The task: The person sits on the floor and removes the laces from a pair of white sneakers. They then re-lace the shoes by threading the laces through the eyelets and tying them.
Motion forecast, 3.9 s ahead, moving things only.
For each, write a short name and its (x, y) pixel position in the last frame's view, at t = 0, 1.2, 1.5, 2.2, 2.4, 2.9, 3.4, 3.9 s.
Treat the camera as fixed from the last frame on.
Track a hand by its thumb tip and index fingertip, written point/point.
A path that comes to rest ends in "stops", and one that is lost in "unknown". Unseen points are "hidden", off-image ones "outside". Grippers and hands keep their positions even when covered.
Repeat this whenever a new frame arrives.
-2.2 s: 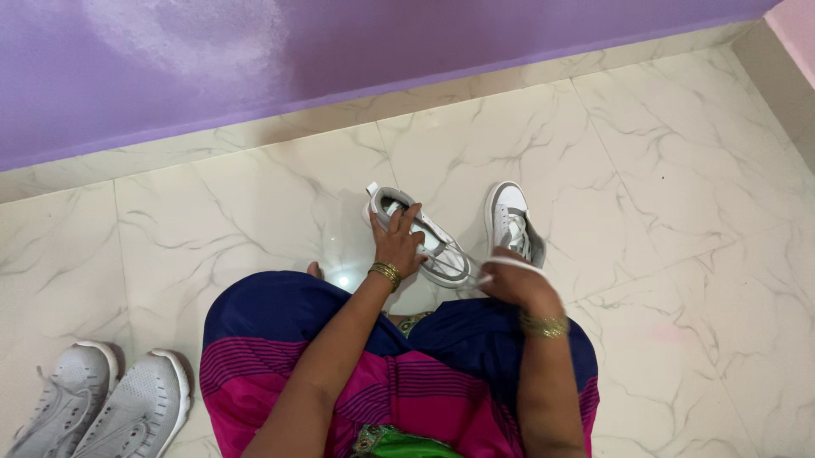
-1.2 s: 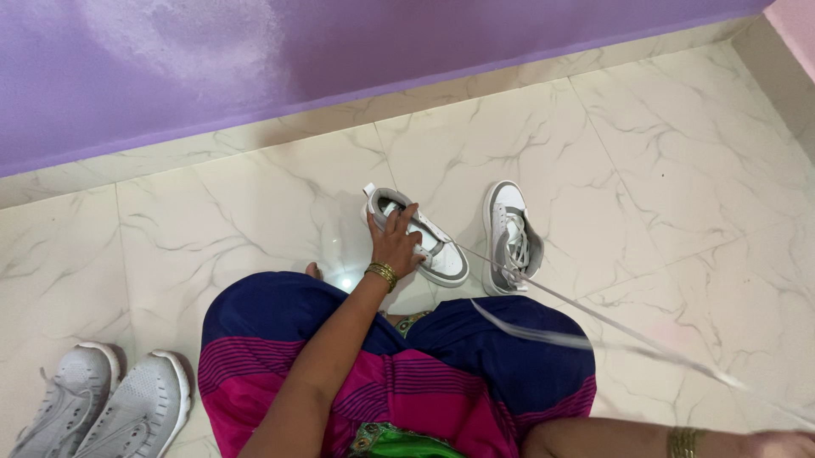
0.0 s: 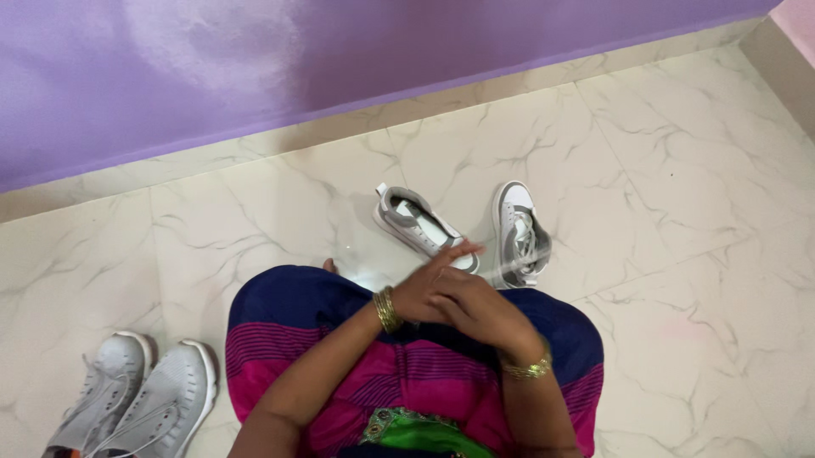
white shoelace: (499, 267) (439, 250) (447, 262) hidden hidden hidden hidden hidden
left hand: (461, 317)/(466, 258) (415, 241)/(421, 245) (427, 260)/(440, 268) (391, 237)/(409, 222) (424, 238)/(439, 233) (405, 225)/(400, 225) (414, 219)/(412, 217) (412, 223)/(410, 218)
right hand: (438, 304)/(435, 294) (467, 235)/(453, 246) (456, 246)/(451, 268) (420, 251)/(409, 238) (452, 235)/(440, 236) (425, 266)/(458, 231) (419, 255)/(450, 223) (431, 253)/(447, 220)

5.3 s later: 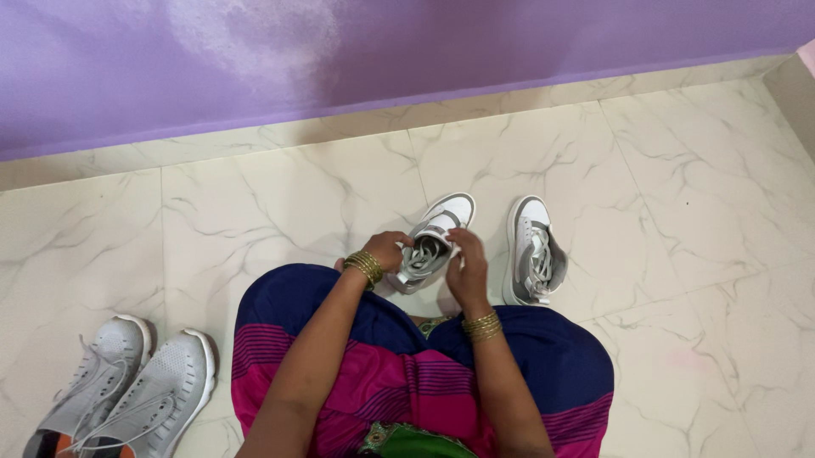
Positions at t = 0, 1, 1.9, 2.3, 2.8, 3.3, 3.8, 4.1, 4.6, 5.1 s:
white shoelace: (539, 265) (539, 268) (542, 271) (548, 259) (549, 257) (551, 255) (552, 253) (550, 254) (557, 259) (578, 274)
right hand: (459, 257)/(447, 239) (548, 255)/(544, 228) (540, 301)/(538, 294) (533, 297)/(543, 264) (518, 276)/(539, 260) (512, 282)/(535, 251) (565, 250)/(564, 242) (588, 245)/(585, 234) (570, 245)/(568, 241) (572, 253)/(576, 230)

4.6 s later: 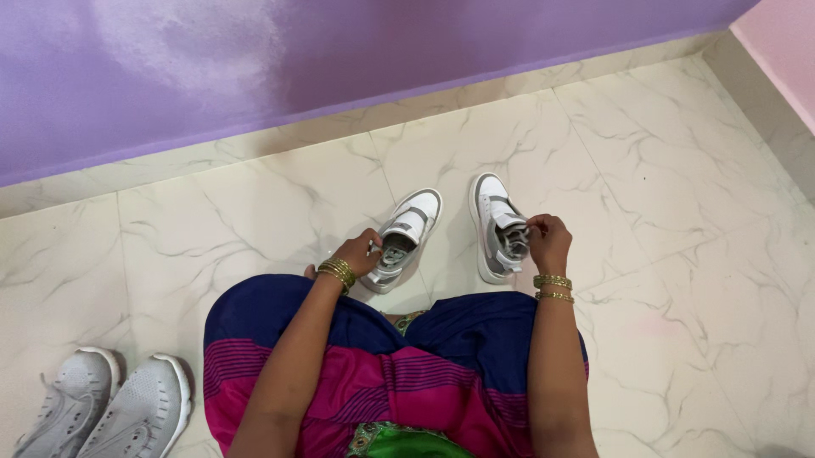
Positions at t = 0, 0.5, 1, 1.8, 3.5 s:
white and grey sneaker: (499, 228) (499, 228) (499, 228) (460, 231) hidden
left hand: (380, 255)/(376, 243) (380, 254)/(376, 243) (381, 254)/(376, 243) (410, 248)/(394, 239) (388, 245)/(380, 250)
right hand: (533, 228)/(530, 224) (536, 235)/(537, 212) (536, 236)/(546, 232) (463, 254)/(472, 231) unknown

